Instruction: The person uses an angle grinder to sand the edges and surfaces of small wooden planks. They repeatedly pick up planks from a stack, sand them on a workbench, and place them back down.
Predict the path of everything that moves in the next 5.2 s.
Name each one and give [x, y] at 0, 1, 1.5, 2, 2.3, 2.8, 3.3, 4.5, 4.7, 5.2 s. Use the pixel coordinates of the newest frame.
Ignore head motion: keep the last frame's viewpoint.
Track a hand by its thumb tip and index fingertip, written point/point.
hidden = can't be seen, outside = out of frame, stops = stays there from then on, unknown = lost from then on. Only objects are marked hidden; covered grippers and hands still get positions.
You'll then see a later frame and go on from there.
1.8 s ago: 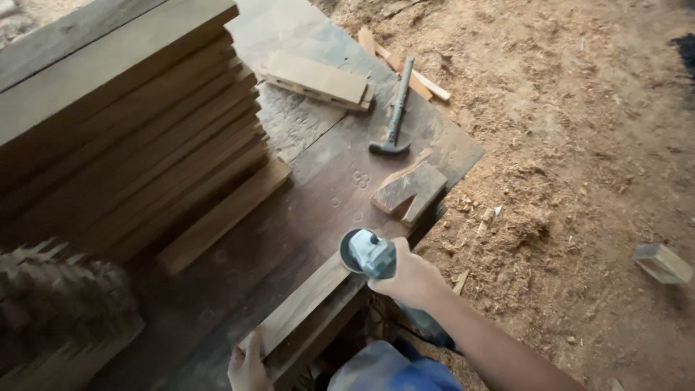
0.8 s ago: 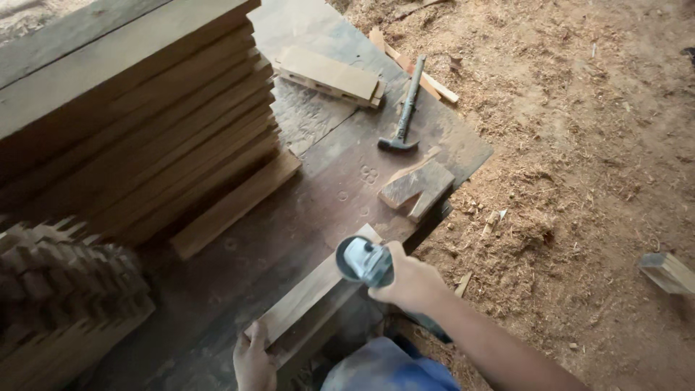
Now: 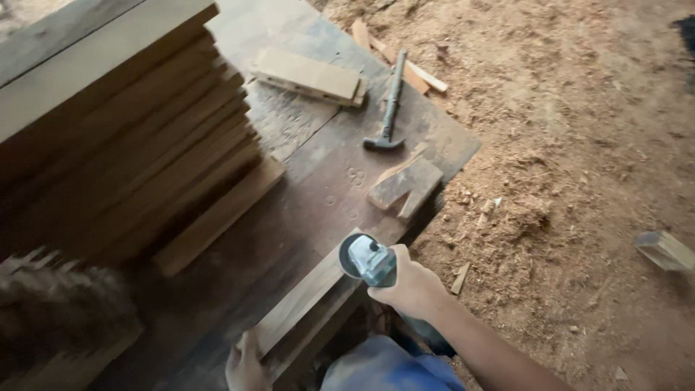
teal angle grinder: [387, 276] [410, 256] [460, 281] [472, 286] [464, 278] [464, 260] [447, 269] [322, 318] [288, 344] [289, 345]
small wooden plank: [304, 296] [316, 284] [308, 268] [299, 270] [294, 272] [295, 264] [327, 286] [294, 309] [318, 280] [319, 281]
left hand: [249, 330]/[254, 332] [262, 334]/[259, 328] [317, 342]/[300, 311] [301, 328]/[292, 287] [312, 323]/[297, 281] [309, 317]/[284, 283] [276, 342]/[293, 328] [262, 343]/[256, 327] stops
right hand: [369, 293]/[390, 252] [397, 273]/[418, 236] [443, 296]/[465, 267] [453, 300]/[480, 272] [452, 295]/[472, 268] [451, 279]/[469, 259] [436, 290]/[453, 262] [312, 345]/[320, 279] [279, 375]/[287, 301] [281, 375]/[285, 308]

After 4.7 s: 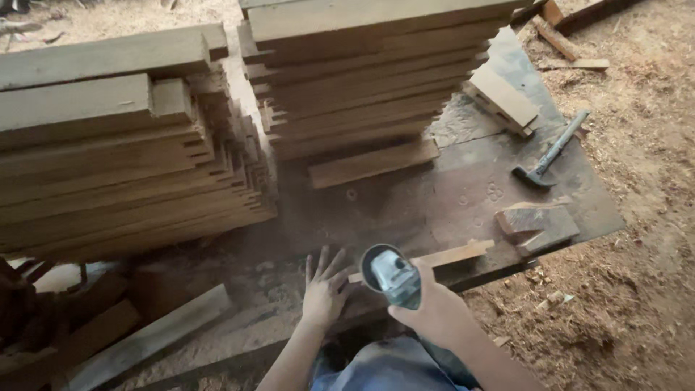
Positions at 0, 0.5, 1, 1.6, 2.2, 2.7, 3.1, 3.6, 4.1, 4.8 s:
teal angle grinder: [406, 291] [408, 292] [486, 284] [391, 291] [414, 291] [487, 280] [508, 286] [486, 281] [414, 289] [549, 289]
small wooden plank: [426, 261] [427, 262] [418, 267] [423, 262] [427, 259] [405, 270] [403, 272] [398, 270] [416, 263] [416, 260]
right hand: [392, 310]/[416, 258] [394, 311]/[413, 262] [469, 296]/[500, 263] [381, 307]/[402, 261] [403, 309]/[424, 266] [470, 291]/[499, 264] [488, 299]/[519, 272] [468, 287]/[500, 261] [411, 312]/[432, 272] [529, 286]/[557, 267]

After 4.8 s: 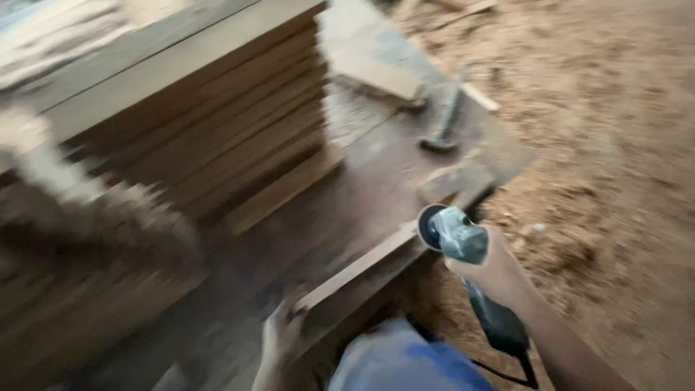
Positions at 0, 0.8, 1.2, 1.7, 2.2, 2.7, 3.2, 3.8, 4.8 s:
teal angle grinder: [471, 256] [384, 289] [464, 224] [378, 298] [400, 290] [494, 254] [503, 261] [474, 257] [483, 271]
small wooden plank: [361, 266] [324, 295] [341, 279] [376, 261] [342, 292] [354, 290] [340, 288] [338, 286] [308, 301]
left hand: [304, 314]/[302, 298] [294, 320]/[290, 312] [291, 318]/[285, 312] [306, 321]/[292, 305] [309, 326]/[299, 314] [292, 331]/[294, 316] [290, 332]/[294, 340] [283, 339]/[293, 335] [363, 275]/[367, 244]
right hand: [449, 262]/[476, 229] [388, 319]/[384, 259] [449, 240]/[465, 198] [384, 334]/[361, 267] [402, 319]/[386, 258] [479, 268]/[493, 229] [487, 272]/[508, 237] [458, 274]/[472, 242] [470, 286]/[479, 246]

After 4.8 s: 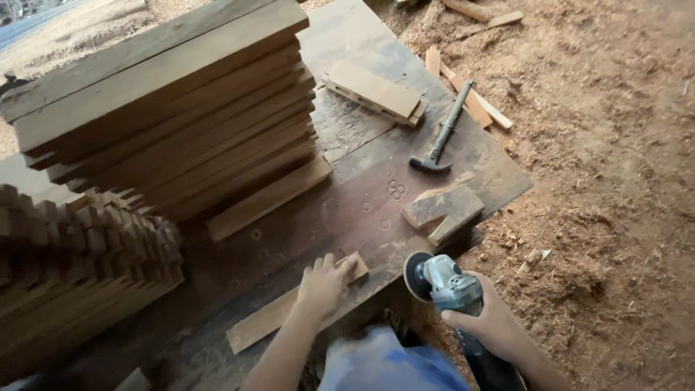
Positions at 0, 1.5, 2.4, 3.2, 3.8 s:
teal angle grinder: [463, 302] [404, 293] [331, 321] [354, 304] [365, 314]
small wooden plank: [285, 311] [280, 321] [302, 318] [323, 319] [324, 322]
left hand: [344, 290]/[351, 260] [340, 305]/[331, 273] [274, 357]/[260, 319] [282, 367]/[272, 325] [285, 363]/[270, 329]
right hand: [446, 316]/[462, 274] [402, 275]/[388, 288] [328, 347]/[338, 292] [345, 324]/[371, 284] [354, 336]/[380, 290]

